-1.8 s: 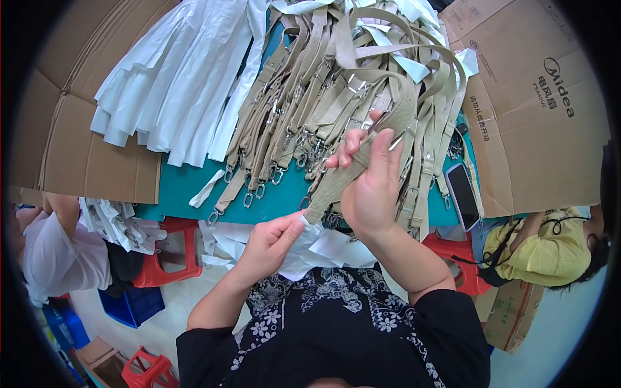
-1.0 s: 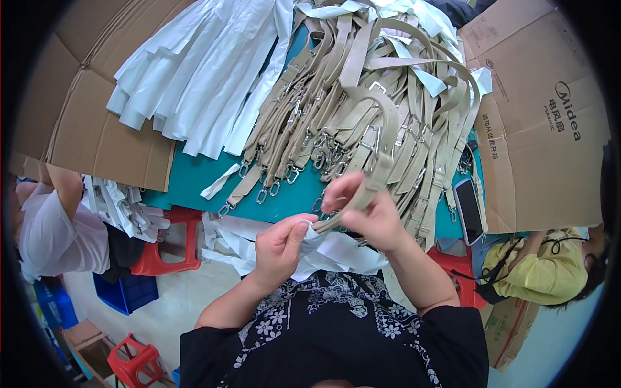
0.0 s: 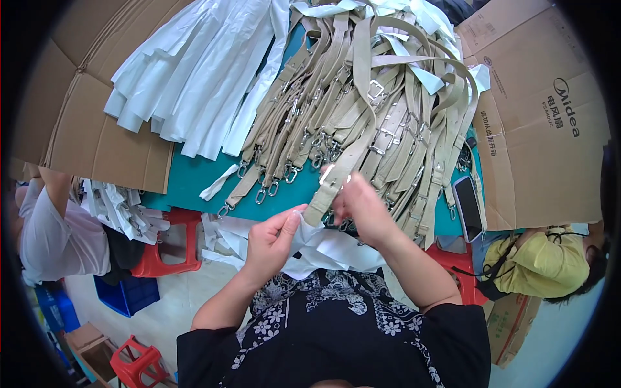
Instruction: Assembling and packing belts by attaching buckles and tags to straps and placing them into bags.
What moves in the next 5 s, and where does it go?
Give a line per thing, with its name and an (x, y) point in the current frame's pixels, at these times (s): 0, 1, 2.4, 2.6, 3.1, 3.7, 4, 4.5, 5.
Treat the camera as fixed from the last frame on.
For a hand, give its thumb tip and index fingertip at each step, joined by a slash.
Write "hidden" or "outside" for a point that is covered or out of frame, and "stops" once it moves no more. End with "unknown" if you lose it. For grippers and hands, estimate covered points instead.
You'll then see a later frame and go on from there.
beige strap with metal clasps: (354, 150) (314, 156) (319, 175) (232, 130) (339, 135) (339, 130) (325, 151) (296, 165) (314, 163)
long white sleeve bag: (310, 242) (285, 239) (247, 241) (179, 225) (211, 236) (223, 225) (258, 229) (250, 230) (257, 226)
left hand: (295, 216)/(302, 207) (297, 235)/(297, 212) (234, 205)/(235, 211) (142, 174)/(145, 180) (215, 187)/(216, 192) (225, 185)/(224, 190) (247, 204)/(244, 210) (236, 202)/(237, 206) (262, 234)/(255, 190)
right hand: (332, 189)/(325, 174) (291, 208)/(292, 199) (266, 191)/(256, 187) (229, 113)/(201, 124) (381, 90)/(337, 91) (349, 112)/(331, 109) (290, 177)/(279, 169) (275, 165)/(267, 156) (293, 155)/(286, 156)

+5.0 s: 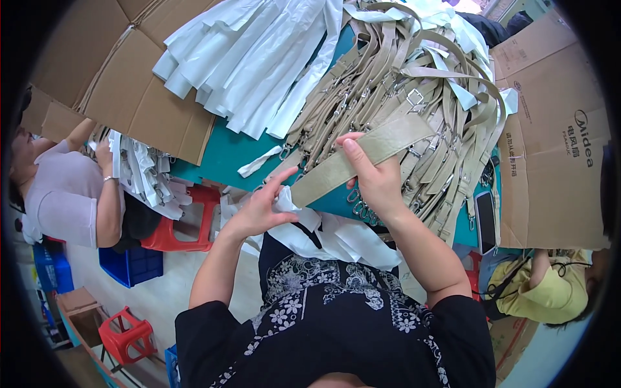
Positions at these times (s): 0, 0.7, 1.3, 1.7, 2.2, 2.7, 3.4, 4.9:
beige strap with metal clasps: (361, 155) (378, 141) (340, 154) (301, 216) (325, 167) (283, 193) (345, 206) hidden
long white sleeve bag: (293, 209) (308, 198) (306, 187) (295, 194) (284, 194) (274, 203) (313, 231) (344, 277)
left hand: (297, 217)/(297, 173) (305, 210)/(304, 202) (308, 206)/(307, 202) (299, 210)/(297, 202) (293, 206)/(293, 202) (279, 212)/(284, 214) (288, 236)/(281, 228) (292, 254)/(290, 242)
right hand: (348, 143)/(338, 144) (350, 139)/(348, 136) (338, 156)/(325, 148) (314, 194)/(305, 171) (309, 166)/(314, 151) (281, 195)/(266, 192) (347, 193)/(339, 188) (394, 282)/(394, 276)

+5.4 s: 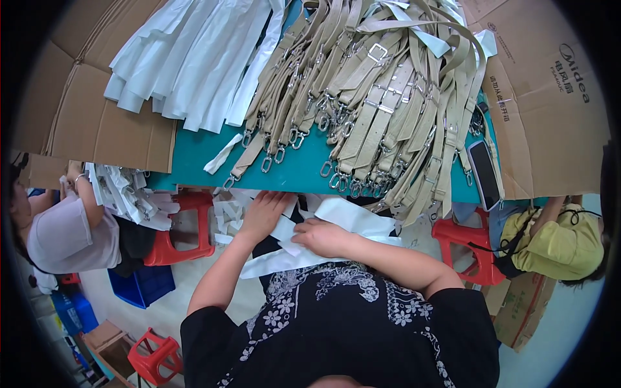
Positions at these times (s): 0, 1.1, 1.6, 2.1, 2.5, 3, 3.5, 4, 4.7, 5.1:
beige strap with metal clasps: hidden hidden hidden (397, 19) (387, 22) (352, 46) (362, 73) (367, 74) (359, 73) (341, 74)
long white sleeve bag: (283, 228) hidden (200, 262) (214, 198) (242, 197) (290, 201) (309, 191) (304, 192) (302, 189) (310, 187)
right hand: (304, 244)/(299, 241) (315, 235)/(313, 232) (317, 238)/(314, 232) (319, 218)/(310, 208) (343, 52)/(359, 64) (363, 47)/(334, 54) (356, 139)/(338, 138) (345, 137)/(330, 131) (341, 132)/(336, 114) (319, 143)/(317, 126)

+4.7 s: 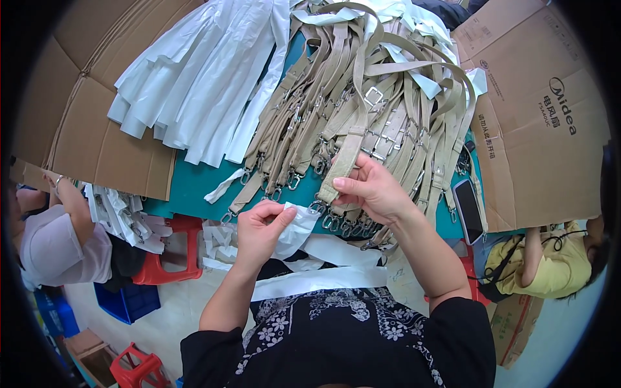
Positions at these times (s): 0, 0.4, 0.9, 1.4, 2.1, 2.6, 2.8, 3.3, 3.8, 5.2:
beige strap with metal clasps: (357, 131) (341, 132) (343, 139) (322, 153) (311, 156) (299, 139) (336, 119) (340, 138) (352, 152) (193, 184)
long white sleeve bag: (296, 229) (303, 227) (301, 219) (289, 229) (263, 233) (270, 227) (270, 230) (248, 260) (234, 258) (230, 226)
left hand: (291, 211)/(291, 213) (295, 210)/(297, 203) (298, 205)/(295, 194) (286, 212)/(287, 203) (255, 215)/(261, 209) (259, 211)/(265, 205) (261, 212)/(266, 208) (243, 246)/(246, 244) (228, 241)/(229, 238) (201, 216)/(207, 204)
right hand: (335, 180)/(331, 161) (315, 190)/(313, 172) (312, 195)/(316, 188) (326, 167)/(318, 174) (296, 175)/(289, 168) (284, 192)/(286, 196) (272, 227)/(280, 223) (379, 66)/(363, 78) (409, 66)/(394, 61) (200, 216)/(191, 201)

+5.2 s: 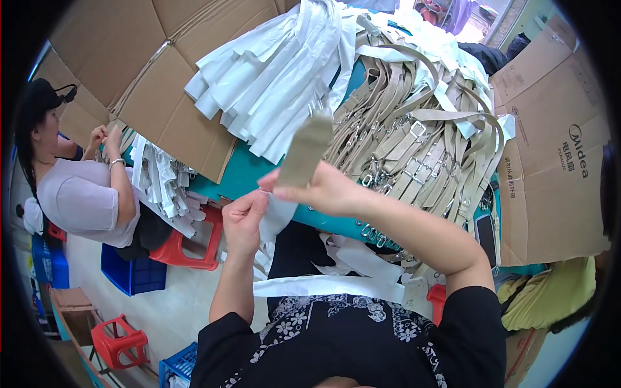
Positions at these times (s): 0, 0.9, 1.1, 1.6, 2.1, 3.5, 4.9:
beige strap with metal clasps: (305, 155) (374, 174) (503, 226) hidden hidden hidden hidden
long white sleeve bag: (275, 218) (323, 212) (383, 260) (366, 285) stops
beige strap with metal clasps: hidden hidden hidden hidden hidden (371, 147) (391, 145)
long white sleeve bag: (367, 260) (367, 260) (369, 264) (375, 272) (354, 286) (320, 243) (341, 253)
left hand: (262, 198)/(268, 190) (290, 255)/(288, 235) (271, 270)/(263, 264) (351, 267)/(346, 263) (329, 292)/(331, 289) (311, 221)/(316, 219) (349, 235)/(342, 232)
right hand: (275, 193)/(264, 181) (373, 171)/(357, 165) (499, 226)/(492, 213) (431, 309)/(437, 303) (360, 293)/(357, 285) (350, 211)/(352, 203) (370, 192)/(368, 177)

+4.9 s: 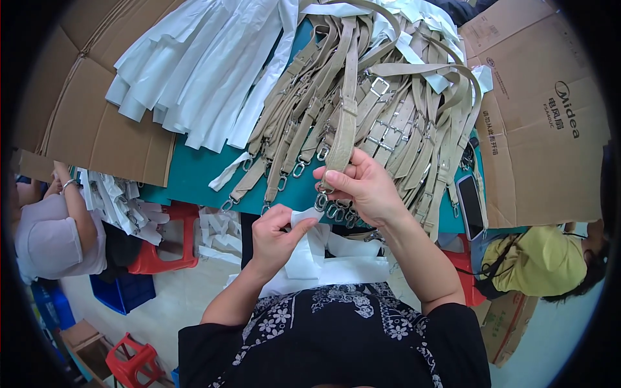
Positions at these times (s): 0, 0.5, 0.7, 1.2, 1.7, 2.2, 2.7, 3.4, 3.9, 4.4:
beige strap with metal clasps: (347, 112) (341, 110) (342, 120) (340, 116) (340, 121) (335, 124) (332, 133) (339, 129) (377, 101) (429, 101)
long white sleeve bag: (305, 247) (309, 243) (309, 239) (302, 244) (302, 240) (293, 239) (291, 238) (307, 225) (311, 185) (286, 223)
left hand: (313, 222)/(305, 219) (315, 224)/(312, 223) (314, 216)/(314, 218) (310, 218)/(312, 218) (305, 216)/(310, 214) (305, 207)/(308, 207) (304, 207)/(309, 204) (291, 185)/(310, 187) (288, 176)/(322, 175) (170, 291)/(164, 286)
right hand: (328, 172)/(325, 153) (321, 180)/(318, 163) (318, 184)/(315, 172) (319, 182)/(316, 167) (316, 186)/(312, 172) (321, 144)/(313, 147) (314, 172)/(305, 166) (316, 175)/(297, 177) (363, 118)/(343, 118) (419, 110)/(412, 97)

